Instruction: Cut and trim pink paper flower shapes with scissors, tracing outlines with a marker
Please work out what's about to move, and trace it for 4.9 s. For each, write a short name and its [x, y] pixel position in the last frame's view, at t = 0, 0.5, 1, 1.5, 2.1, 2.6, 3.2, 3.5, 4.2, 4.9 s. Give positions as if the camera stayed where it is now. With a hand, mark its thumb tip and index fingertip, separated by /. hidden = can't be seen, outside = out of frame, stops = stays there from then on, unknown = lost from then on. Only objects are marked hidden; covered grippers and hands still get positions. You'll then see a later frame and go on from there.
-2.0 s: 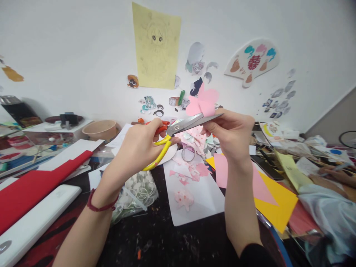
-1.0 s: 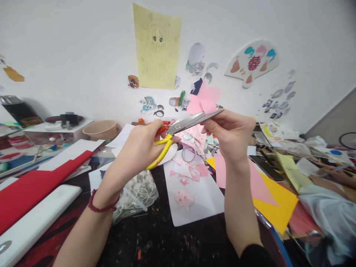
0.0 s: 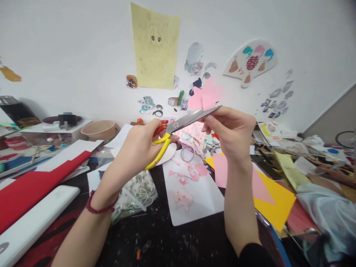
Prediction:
pink paper flower cutout: [206, 99] [213, 95] [212, 96] [217, 94] [214, 94] [216, 94] [217, 92] [216, 92] [218, 90] [221, 90]
left hand: [177, 137]/[159, 138] [177, 138]/[157, 139] [176, 138]/[159, 138] [175, 139]/[159, 138] [170, 141]/[156, 138] [177, 140]/[160, 136] [182, 139]/[158, 139] [181, 139]/[158, 140] [179, 138]/[161, 141] [186, 137]/[163, 143]
right hand: [205, 117]/[205, 115] [205, 117]/[207, 115] [209, 115]/[211, 113] [212, 115]/[214, 112] [212, 113]/[213, 115] [214, 112]/[214, 114] [212, 111]/[212, 112] stops

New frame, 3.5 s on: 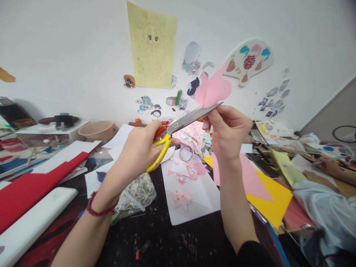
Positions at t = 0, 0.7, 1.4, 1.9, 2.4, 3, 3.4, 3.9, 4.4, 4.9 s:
pink paper flower cutout: [212, 91] [214, 90] [218, 89] [222, 92] [215, 91] [217, 91] [217, 92] [212, 92] [204, 95] [207, 96]
left hand: [179, 138]/[156, 140] [176, 138]/[158, 142] [183, 136]/[161, 143] [186, 139]/[164, 145] [180, 137]/[160, 142] [182, 138]/[162, 144] [176, 139]/[162, 142] [179, 139]/[165, 141] [183, 137]/[163, 143] [183, 138]/[163, 144]
right hand: [209, 110]/[209, 111] [208, 109]/[208, 109] [209, 109]/[208, 109] [209, 111]/[210, 112] [219, 103]/[217, 106] [217, 103]/[215, 107] [218, 103]/[215, 108] [213, 104]/[210, 108] [205, 108]/[203, 112] [203, 108]/[201, 112]

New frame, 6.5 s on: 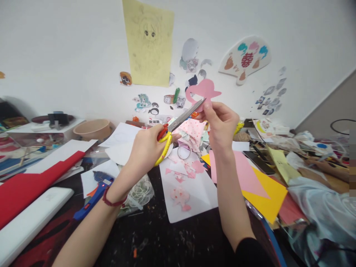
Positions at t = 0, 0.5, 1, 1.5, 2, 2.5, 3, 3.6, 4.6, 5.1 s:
pink paper flower cutout: [202, 93] [199, 93] [196, 99] [196, 100] [196, 102] [198, 100] [200, 97] [198, 96] [191, 104] [191, 104]
right hand: [206, 103]/[202, 107] [201, 106]/[199, 109] [197, 111]/[196, 113] [198, 111]/[197, 114] [209, 105]/[207, 107] [208, 105]/[207, 106] [207, 106]/[205, 108] [208, 105]/[207, 105] [199, 110]/[198, 110] [200, 108]/[199, 110]

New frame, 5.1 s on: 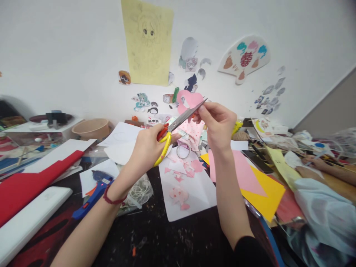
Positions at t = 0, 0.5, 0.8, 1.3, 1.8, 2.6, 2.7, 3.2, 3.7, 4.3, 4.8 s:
pink paper flower cutout: [190, 102] [190, 98] [192, 96] [194, 94] [196, 92] [197, 92] [199, 92] [202, 91] [206, 89] [211, 88] [210, 87]
right hand: [199, 106]/[198, 109] [199, 105]/[197, 106] [198, 106]/[196, 108] [200, 106]/[199, 106] [200, 106]/[199, 106] [203, 104]/[202, 105] [203, 104]/[202, 106] [208, 102]/[206, 103] [207, 102]/[204, 104] [204, 103]/[203, 104] [207, 102]/[207, 103]

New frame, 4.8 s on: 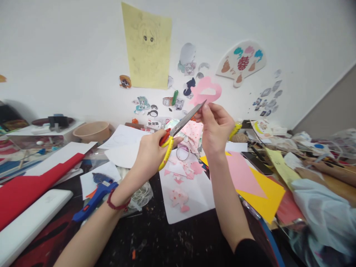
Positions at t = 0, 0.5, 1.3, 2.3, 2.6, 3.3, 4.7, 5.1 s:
scissors with yellow and red handles: [173, 131] [174, 132] [174, 133] [171, 133] [170, 139] [158, 130] [146, 111] [145, 113]
pink paper flower cutout: [206, 91] [206, 93] [201, 92] [194, 102] [208, 103] [188, 114] [168, 125] [171, 126]
left hand: [181, 138]/[161, 147] [182, 140]/[163, 147] [183, 139]/[163, 148] [178, 138]/[162, 149] [173, 143]/[163, 143] [160, 134]/[156, 134] [168, 125]/[152, 129] [166, 126]/[151, 129]
right hand: [204, 106]/[204, 106] [203, 106]/[204, 107] [200, 107]/[200, 108] [198, 109]/[199, 110] [215, 106]/[215, 109] [196, 113]/[197, 119] [172, 122]/[171, 123] [168, 128]/[169, 132]

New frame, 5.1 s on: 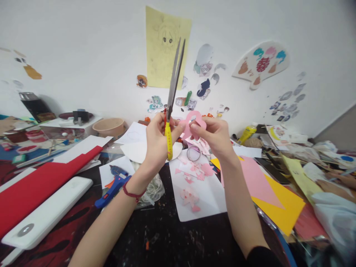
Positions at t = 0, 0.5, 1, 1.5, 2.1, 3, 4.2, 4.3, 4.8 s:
scissors with yellow and red handles: [169, 111] [170, 110] [168, 107] [167, 107] [169, 111] [190, 125] [191, 128] [191, 128] [187, 126]
pink paper flower cutout: [193, 124] [193, 122] [192, 121] [192, 121] [190, 114] [221, 98] [212, 106] [212, 105] [209, 104]
left hand: [189, 124]/[173, 126] [189, 123]/[174, 126] [189, 124]/[174, 125] [189, 123]/[174, 125] [193, 124]/[176, 127] [198, 137]/[183, 125] [194, 136]/[182, 132] stops
right hand: [190, 126]/[190, 130] [194, 122]/[192, 123] [191, 133]/[191, 134] [197, 127]/[200, 127] [193, 126]/[192, 122] [219, 108]/[219, 111] [213, 118]/[212, 117] [214, 117]/[213, 117] [210, 117]/[210, 118]

